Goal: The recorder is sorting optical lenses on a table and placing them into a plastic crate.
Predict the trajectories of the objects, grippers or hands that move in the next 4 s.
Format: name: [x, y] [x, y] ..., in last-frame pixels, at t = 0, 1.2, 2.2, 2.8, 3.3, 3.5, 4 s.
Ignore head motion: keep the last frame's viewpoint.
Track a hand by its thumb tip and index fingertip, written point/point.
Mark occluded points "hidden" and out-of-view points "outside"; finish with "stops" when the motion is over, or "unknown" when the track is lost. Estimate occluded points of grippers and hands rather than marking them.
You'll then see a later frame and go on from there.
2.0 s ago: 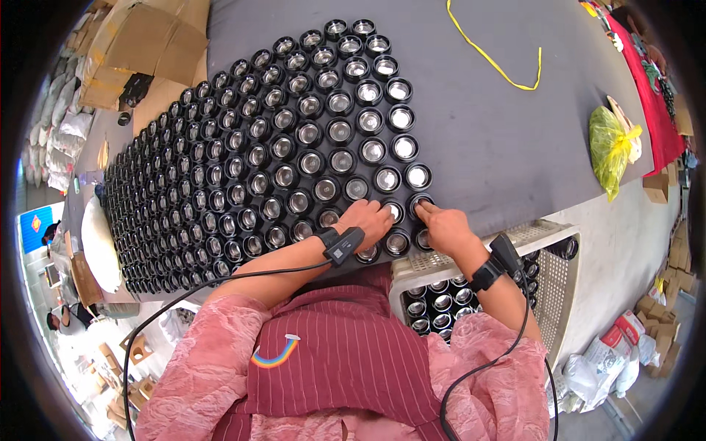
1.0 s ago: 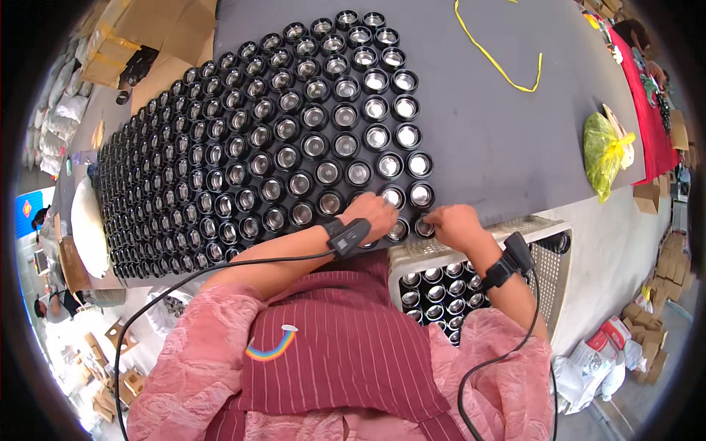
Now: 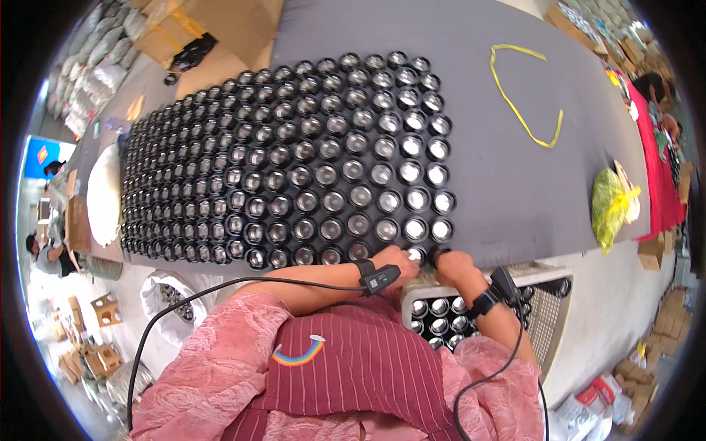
black-rimmed optical lens: [440, 256] hidden [445, 250] [416, 249] [411, 248] [393, 250] [389, 253]
left hand: [405, 275]/[408, 270] [118, 439]/[112, 423] [212, 295]/[213, 287] [259, 313]/[259, 304] [260, 319]/[260, 310] [247, 314]/[248, 305] [225, 304]/[225, 295]
right hand: [443, 271]/[443, 269] [441, 246]/[452, 247] [449, 249]/[462, 237] [421, 260]/[434, 234] [413, 262]/[427, 234] [398, 260]/[416, 229] [389, 263]/[408, 238]

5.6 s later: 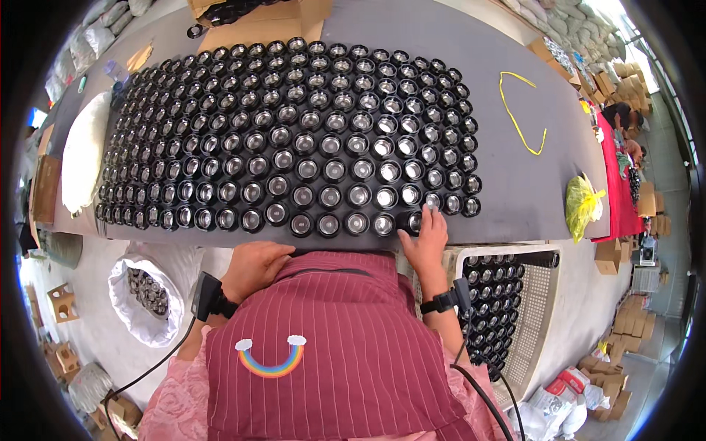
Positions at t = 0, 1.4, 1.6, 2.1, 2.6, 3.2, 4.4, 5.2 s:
black-rimmed optical lens: [252, 219] [252, 219] [252, 219] [247, 215] [278, 220] [298, 215] [314, 228] [335, 232]
left hand: [287, 260]/[289, 251] [249, 266]/[252, 259] [247, 267]/[250, 260] [258, 240]/[251, 223] [264, 233]/[254, 210] [284, 228]/[285, 200] [306, 242]/[313, 210] [334, 247]/[327, 204]
right hand: [405, 232]/[424, 207] [364, 240]/[367, 223] [320, 248]/[312, 231] [295, 239]/[294, 229] [343, 275]/[343, 270] [355, 279]/[356, 275] [375, 282]/[376, 279] [358, 240]/[362, 212]

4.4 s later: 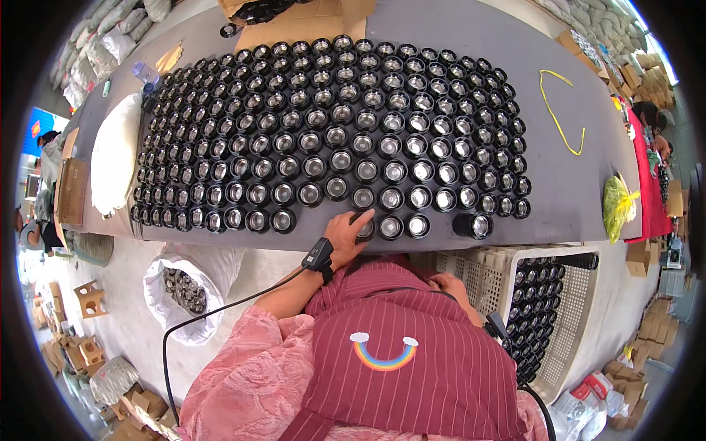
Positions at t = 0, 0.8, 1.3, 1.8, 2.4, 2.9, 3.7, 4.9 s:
black-rimmed optical lens: [473, 226] [473, 226] [473, 226] [473, 226] [469, 225] [418, 232] [408, 230] [408, 229]
black-rimmed optical lens: [417, 225] [418, 227] [393, 227] [397, 228] [380, 230] [385, 225] hidden hidden
black-rimmed optical lens: [363, 227] [395, 228] [391, 230] [394, 230] [378, 231] [381, 225] hidden hidden
left hand: [363, 243]/[372, 211] [393, 248]/[388, 206] [392, 236]/[385, 214] [394, 245]/[385, 212] [379, 243]/[373, 214] [396, 239]/[396, 219] [392, 243]/[391, 213] [388, 246]/[386, 216]
right hand: [430, 283]/[431, 280] [415, 241]/[420, 213] [391, 243]/[398, 211] [444, 246]/[471, 238] [446, 231]/[472, 222] [400, 246]/[427, 217] [396, 243]/[417, 215] [445, 220]/[448, 209]

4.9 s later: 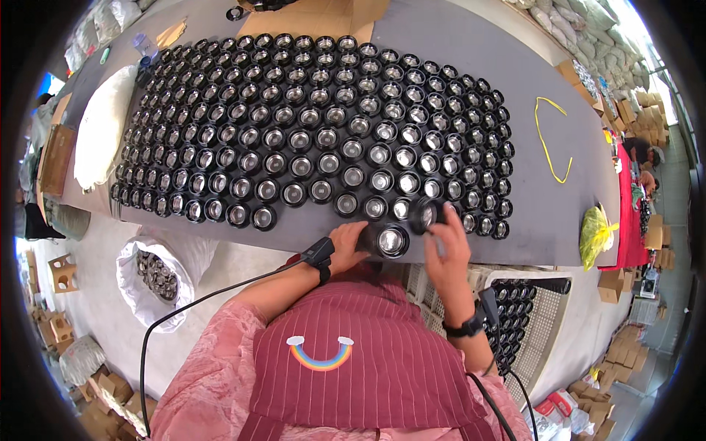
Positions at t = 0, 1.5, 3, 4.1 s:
black-rimmed optical lens: [387, 239] [402, 233] hidden [446, 286]
left hand: [364, 254]/[366, 224] [390, 242]/[389, 215] [385, 236]/[389, 196] [412, 295]/[439, 244]
right hand: [427, 237]/[431, 226] [376, 222]/[373, 209] [345, 206]/[341, 197] [444, 260]/[426, 254]

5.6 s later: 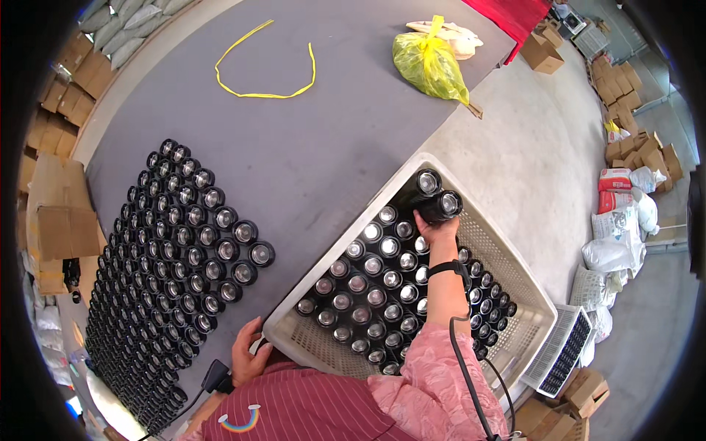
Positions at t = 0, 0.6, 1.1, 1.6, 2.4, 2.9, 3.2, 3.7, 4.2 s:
black-rimmed optical lens: [261, 255] [261, 255] [269, 247] [247, 264] [260, 254] [240, 275] [242, 276] [217, 295] [223, 289]
black-rimmed optical lens: hidden hidden [182, 362] [182, 362] [178, 370] [183, 359] [185, 350] [189, 346] [201, 341]
left hand: [269, 347]/[257, 319] [260, 354]/[256, 337] [223, 379]/[218, 369] [221, 394]/[217, 387] [184, 374]/[166, 369] [180, 374]/[165, 369] [180, 365]/[163, 359] [188, 359]/[168, 351] [201, 357]/[178, 347]
right hand: [451, 204]/[437, 196] [443, 225]/[433, 222] [276, 261]/[262, 238] [258, 272]/[242, 251] [271, 263]/[256, 237] [251, 285]/[229, 258] [254, 285]/[227, 256] [229, 301]/[200, 270] [236, 301]/[213, 269]

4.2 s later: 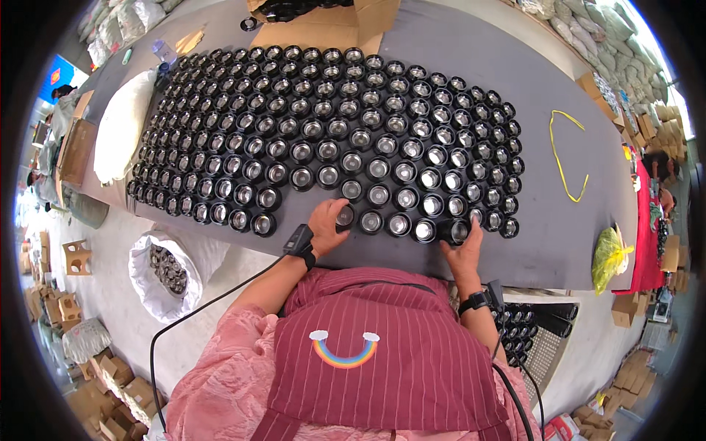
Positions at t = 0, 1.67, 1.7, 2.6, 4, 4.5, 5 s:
black-rimmed optical lens: [455, 230] [439, 240] [440, 241] [413, 222] [546, 335] [541, 312] [541, 306]
black-rimmed optical lens: [343, 216] [370, 229] [369, 229] hidden hidden hidden hidden
left hand: [347, 232]/[345, 202] [372, 238]/[365, 206] [372, 238]/[365, 206] [406, 238]/[412, 201] [496, 289]/[515, 262] [456, 283]/[469, 257] [464, 286]/[477, 265]
right hand: [443, 244]/[474, 215] [415, 249]/[440, 230] [415, 250]/[439, 231] [386, 234]/[404, 215] [526, 309]/[534, 310] [517, 298]/[526, 302] [519, 295]/[527, 305]

